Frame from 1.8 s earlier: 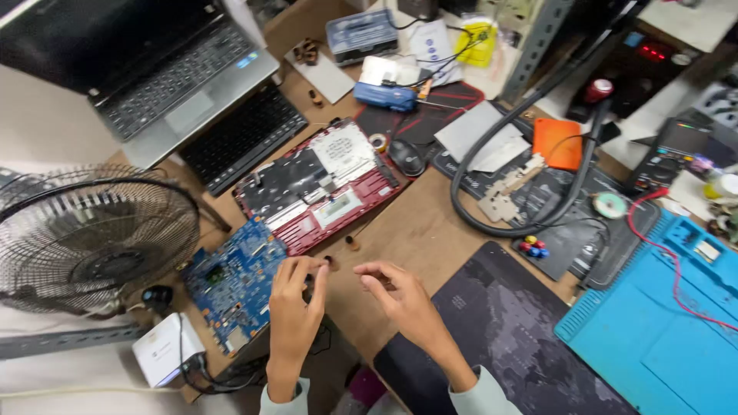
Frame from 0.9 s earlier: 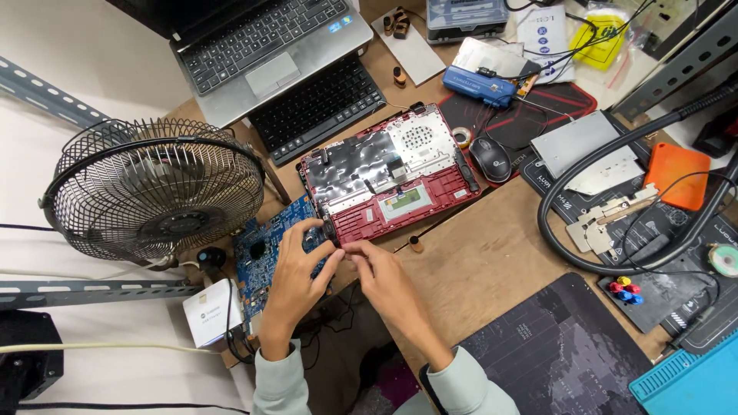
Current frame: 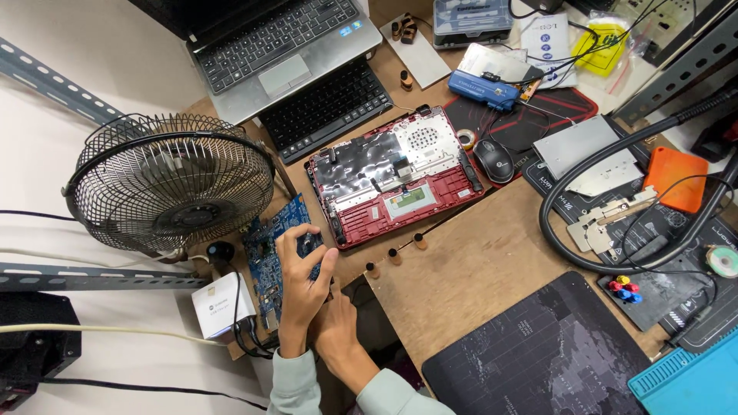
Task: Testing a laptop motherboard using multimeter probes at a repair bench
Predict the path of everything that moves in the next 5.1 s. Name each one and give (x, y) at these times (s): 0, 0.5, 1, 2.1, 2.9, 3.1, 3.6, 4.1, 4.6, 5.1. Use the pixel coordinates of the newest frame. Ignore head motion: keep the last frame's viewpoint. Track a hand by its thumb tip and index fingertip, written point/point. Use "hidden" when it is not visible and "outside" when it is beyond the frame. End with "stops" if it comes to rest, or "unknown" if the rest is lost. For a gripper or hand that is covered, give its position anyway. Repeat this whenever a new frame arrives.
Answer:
green laptop motherboard: hidden (324, 258) (320, 245) (599, 297) outside outside outside outside outside outside
blue laptop motherboard: (274, 256) (274, 260) (271, 257) (277, 238) hidden hidden hidden hidden hidden hidden
left hand: (333, 251)/(332, 267) (324, 253)/(328, 274) (319, 254)/(325, 274) (361, 243)/(352, 243) outside outside outside outside outside outside
right hand: (310, 301)/(319, 279) (324, 283)/(329, 259) (329, 276)/(330, 275) (661, 332)/(654, 310) outside outside outside outside outside outside

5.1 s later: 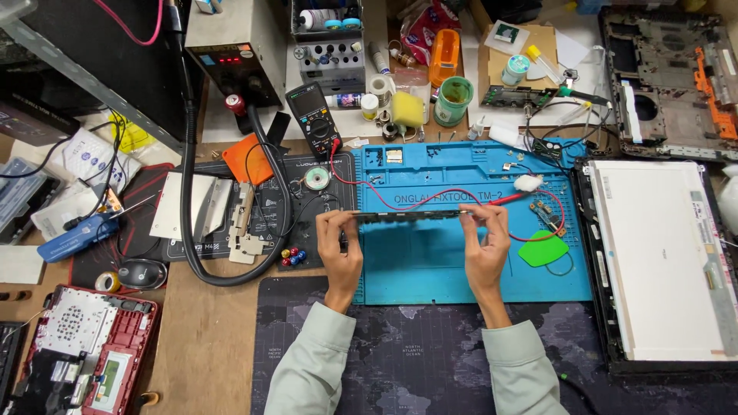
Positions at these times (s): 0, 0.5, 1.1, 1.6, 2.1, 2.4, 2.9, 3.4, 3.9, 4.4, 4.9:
green laptop motherboard: (408, 216) (398, 215) (394, 213) (395, 212) (407, 218) (421, 223) (424, 227) (411, 215) (406, 214) stops
left hand: (347, 218)/(356, 212) (339, 228)/(352, 218) (343, 228)/(340, 207) (341, 228)/(343, 208) (352, 235)/(369, 220) (371, 247)/(390, 236) (374, 252)/(394, 241) (358, 227)/(368, 214) (355, 225)/(360, 212) (360, 230)/(359, 201) (372, 227)/(362, 196)
right hand: (464, 213)/(461, 206) (457, 222)/(454, 213) (448, 238)/(451, 197) (448, 234)/(447, 197) (446, 221)/(454, 203) (452, 214)/(452, 204) (471, 208)/(466, 222) (486, 208)/(459, 202) (455, 220)/(455, 199) (456, 226)/(457, 195) (458, 233)/(460, 204)

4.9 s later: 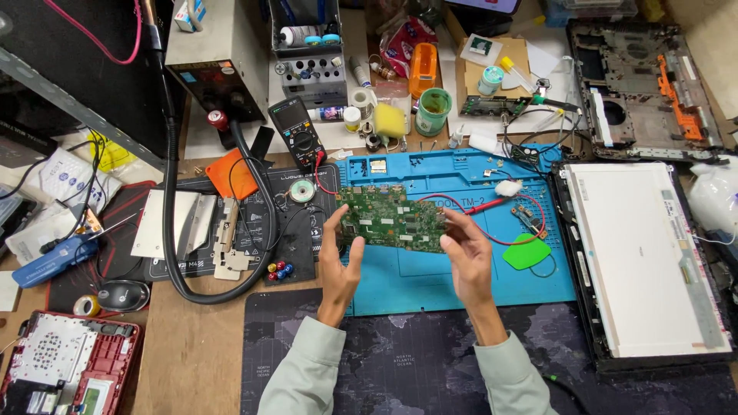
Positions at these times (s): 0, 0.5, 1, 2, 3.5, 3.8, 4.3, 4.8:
green laptop motherboard: (390, 219) (379, 266) (397, 292) (438, 290) (412, 264) (411, 263) (413, 263) (416, 249)
left hand: (357, 237)/(346, 206) (366, 257)/(414, 240) (385, 269)/(449, 257) (409, 263)/(394, 240) (357, 279)/(348, 227) (357, 281)/(346, 227) (329, 297)/(337, 245) (315, 273)/(321, 227)
right hand: (442, 239)/(443, 210) (454, 257)/(445, 236) (474, 248)/(458, 235) (505, 257)/(463, 240) (502, 268)/(476, 223) (501, 264)/(475, 220) (512, 261)/(485, 219) (517, 257)/(493, 213)

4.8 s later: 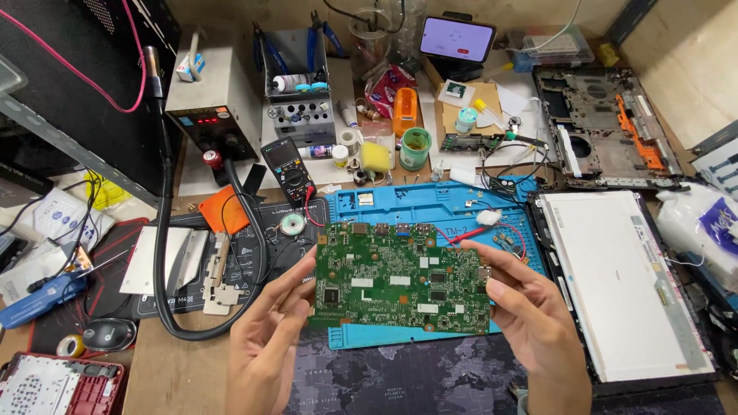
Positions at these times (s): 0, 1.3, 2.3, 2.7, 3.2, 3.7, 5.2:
green laptop motherboard: (401, 279) (389, 276) stops
red multimeter probe: (468, 234) (468, 234) (468, 234) (466, 247) (450, 250) (419, 273) (437, 292)
left hand: (303, 304)/(310, 259) (354, 290)/(355, 268) (346, 292)/(355, 274) (357, 294)/(364, 282) (342, 291)/(351, 279) (314, 276)/(314, 245) (385, 286)/(390, 280)
right hand: (493, 283)/(471, 242) (440, 271)/(434, 252) (479, 251)/(473, 239) (453, 238)/(465, 244) (437, 249)/(440, 246) (401, 268)/(401, 273) (418, 291)/(416, 289)

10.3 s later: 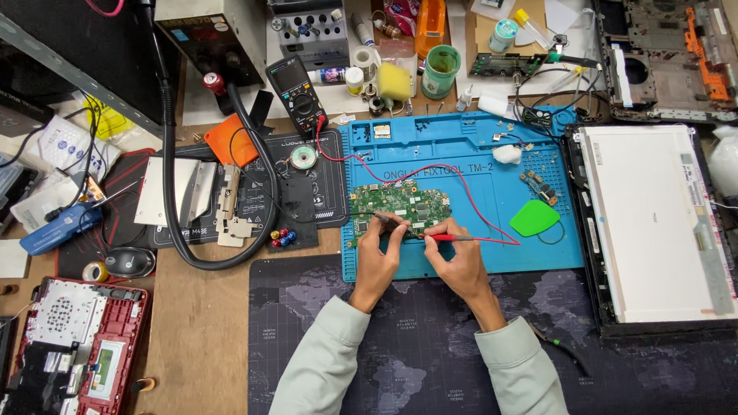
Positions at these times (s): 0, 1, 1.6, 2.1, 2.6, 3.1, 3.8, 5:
red multimeter probe: (445, 237) (444, 237) (451, 233) (459, 232) (459, 232) (465, 229) stops
left hand: (401, 224)/(404, 220) (398, 222)/(400, 219) (403, 225)/(408, 222) (405, 225)/(410, 222) (412, 229)/(419, 223) stops
right hand: (427, 237)/(427, 236) (428, 236)/(425, 234) (434, 231)/(434, 231) (442, 228)/(440, 228) (442, 229)/(441, 229) stops

